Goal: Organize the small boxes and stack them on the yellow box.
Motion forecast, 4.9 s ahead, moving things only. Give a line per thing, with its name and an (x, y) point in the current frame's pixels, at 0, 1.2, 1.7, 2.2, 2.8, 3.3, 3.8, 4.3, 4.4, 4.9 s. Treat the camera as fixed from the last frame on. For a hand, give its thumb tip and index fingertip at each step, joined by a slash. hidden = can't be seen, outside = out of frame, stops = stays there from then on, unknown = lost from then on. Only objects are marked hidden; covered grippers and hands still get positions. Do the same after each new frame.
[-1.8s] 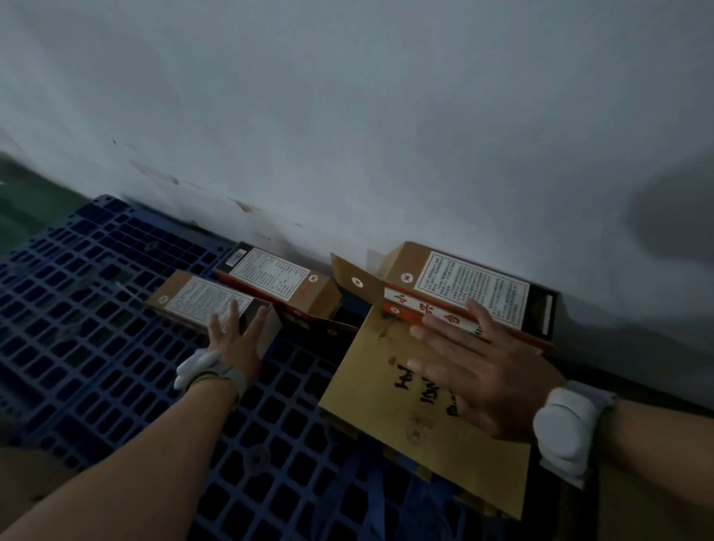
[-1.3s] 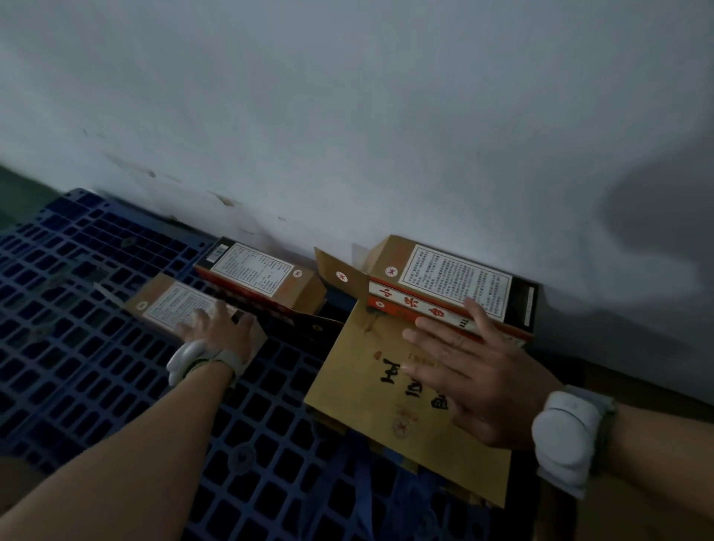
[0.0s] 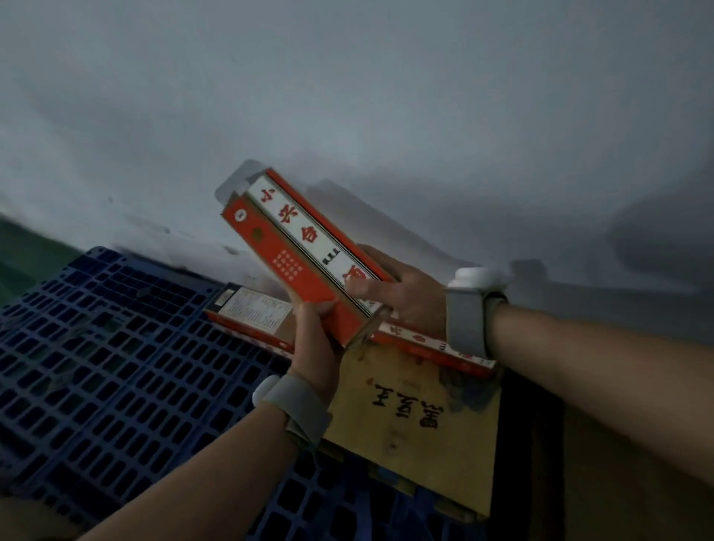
small red and brown box with white-lined flap: (303, 254) (444, 287) (443, 313) stops
small red and brown box with brown flap: (257, 316) (257, 316) (257, 316) (272, 311) (252, 254) (346, 226) (460, 223) (469, 238) (469, 237) (412, 245)
left hand: (332, 301)/(335, 288) (342, 285)/(336, 272) (291, 347)/(282, 315) (307, 329)/(307, 306) (276, 278)/(232, 219) (298, 136)/(305, 141) (350, 229)/(331, 239) (383, 265)/(361, 242) (375, 271)/(358, 252) (249, 357)/(235, 345)
right hand: (342, 280)/(345, 240) (449, 316)/(436, 263) (429, 320)/(417, 256) (441, 327)/(414, 260) (427, 321)/(409, 260) (364, 276)/(382, 168) (454, 254)/(444, 178) (442, 284)/(428, 216) (441, 282)/(428, 214) (293, 349)/(292, 316)

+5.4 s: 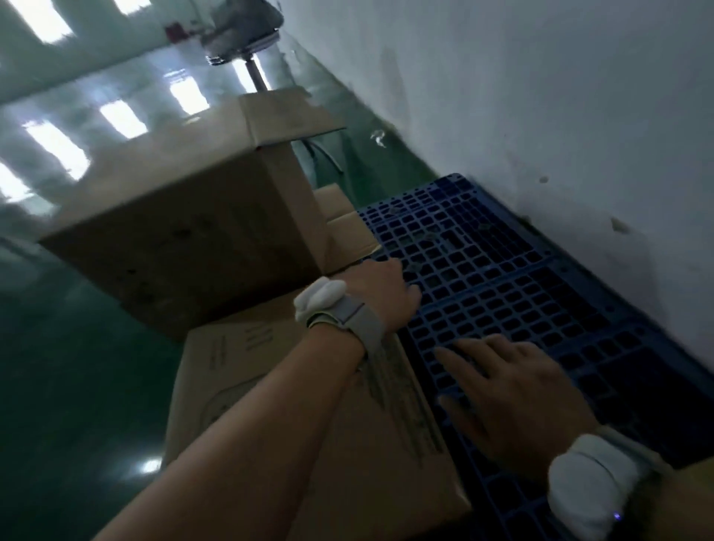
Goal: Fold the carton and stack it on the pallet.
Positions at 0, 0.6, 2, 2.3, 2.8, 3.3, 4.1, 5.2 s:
printed brown carton: (324, 424) (303, 421) (409, 365) (425, 340) (448, 337) (511, 317) (500, 301) (504, 294)
left hand: (418, 281)/(397, 277) (216, 375)/(204, 434) (444, 214)/(401, 235) (403, 219)/(369, 213) (332, 244)/(305, 220) (453, 191)/(448, 168) (489, 237)/(462, 210) (477, 233)/(445, 212)
right hand: (446, 393)/(453, 361) (357, 413)/(399, 329) (439, 349)/(445, 259) (504, 331)/(488, 256) (503, 368)/(523, 254) (576, 309)/(565, 265) (551, 343)/(635, 326) (600, 330)/(710, 377)

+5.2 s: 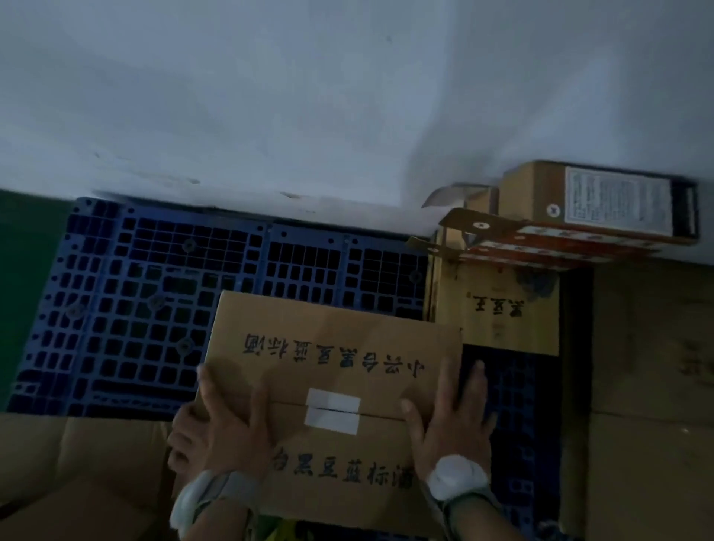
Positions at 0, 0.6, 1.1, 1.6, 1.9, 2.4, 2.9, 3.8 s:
printed brown carton: (332, 411) (319, 425) (415, 443) (516, 462) (578, 473) (567, 468) (566, 477) (566, 477)
left hand: (259, 379)/(199, 371) (231, 379)/(212, 406) unknown
right hand: (400, 395)/(441, 354) (420, 394)/(430, 395) unknown

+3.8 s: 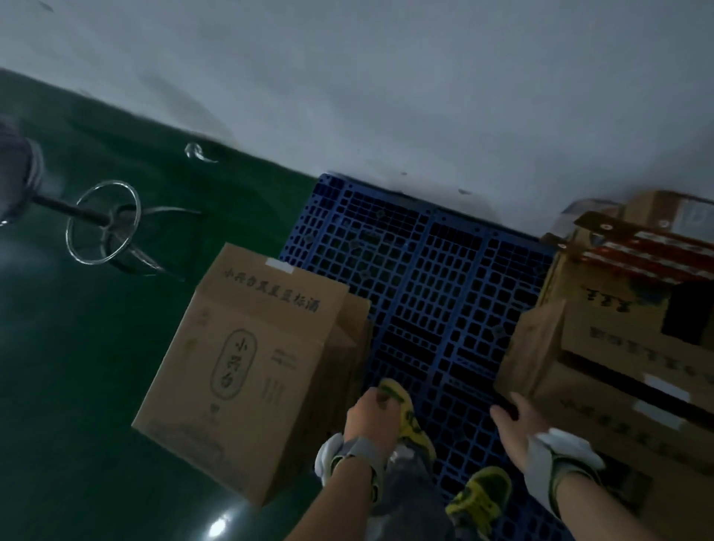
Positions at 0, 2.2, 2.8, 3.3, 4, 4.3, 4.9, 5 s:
printed brown carton: (251, 368) (429, 211) (453, 296) (453, 288) (453, 290) (451, 289) (449, 287) (448, 295)
left hand: (390, 398)/(390, 395) (309, 191)/(331, 199) (372, 315)/(384, 316) (390, 290)/(360, 281) (421, 324)/(425, 315) (423, 313)/(416, 278) (433, 317)/(413, 275) (426, 316)/(413, 277)
right hand: (494, 404)/(512, 394) (572, 221)/(563, 239) (539, 360)/(527, 355) (553, 338)/(569, 352) (450, 317)/(468, 325) (445, 296)/(467, 304) (468, 307)/(477, 284) (464, 286)/(474, 257)

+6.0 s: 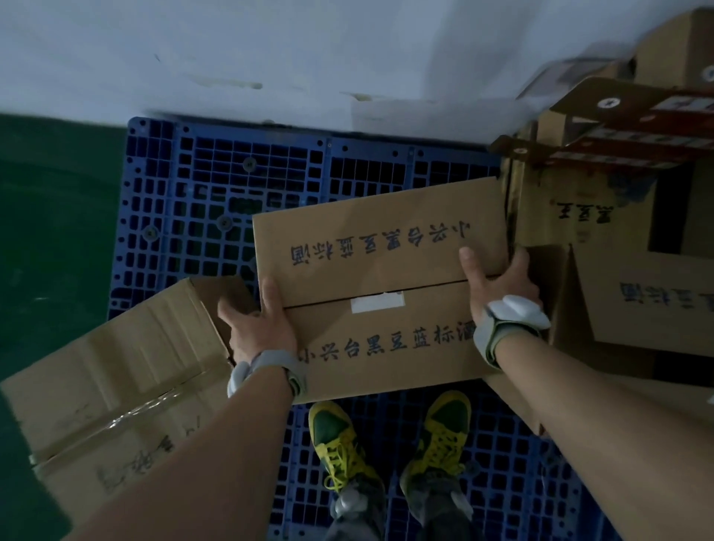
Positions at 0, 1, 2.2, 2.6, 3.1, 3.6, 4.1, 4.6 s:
printed brown carton: (379, 292) (369, 294) (390, 154) (400, 156) (415, 159) stops
left hand: (264, 281)/(223, 300) (282, 255)/(284, 296) (324, 91)/(282, 120) (342, 108)/(268, 91) (347, 175)/(309, 127) (196, 463)/(184, 428) outside (73, 473)/(57, 480)
right hand: (467, 248)/(515, 249) (480, 237)/(499, 242) (485, 144)/(532, 156) (511, 152)/(552, 158) (487, 183)/(511, 193) (319, 350)/(366, 315) (195, 444)/(253, 399) (191, 387)/(260, 344)

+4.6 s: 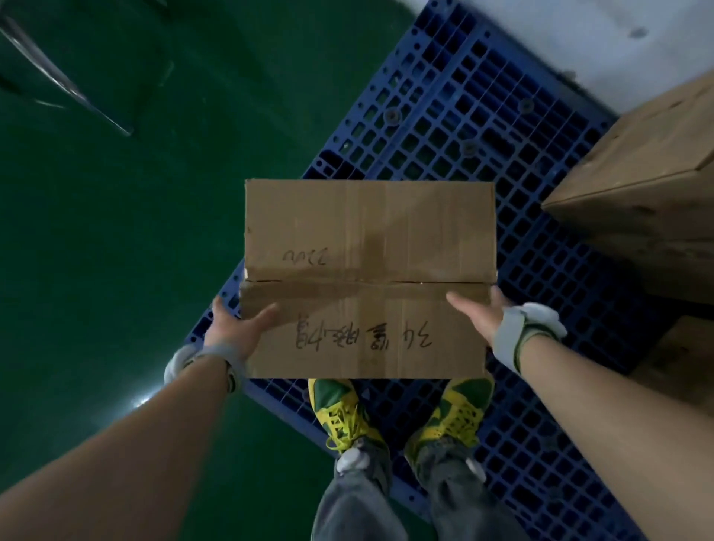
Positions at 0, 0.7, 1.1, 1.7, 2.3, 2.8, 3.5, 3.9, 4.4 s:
taped carton with handwriting: (368, 280) (378, 277) (371, 274) (489, 307) hidden outside outside outside outside
left hand: (282, 306)/(234, 302) (271, 277)/(227, 283) (275, 266)/(260, 285) (370, 376)/(326, 394) unknown
right hand: (446, 288)/(502, 283) (473, 266)/(513, 269) (483, 256)/(505, 270) outside/(694, 358) unknown

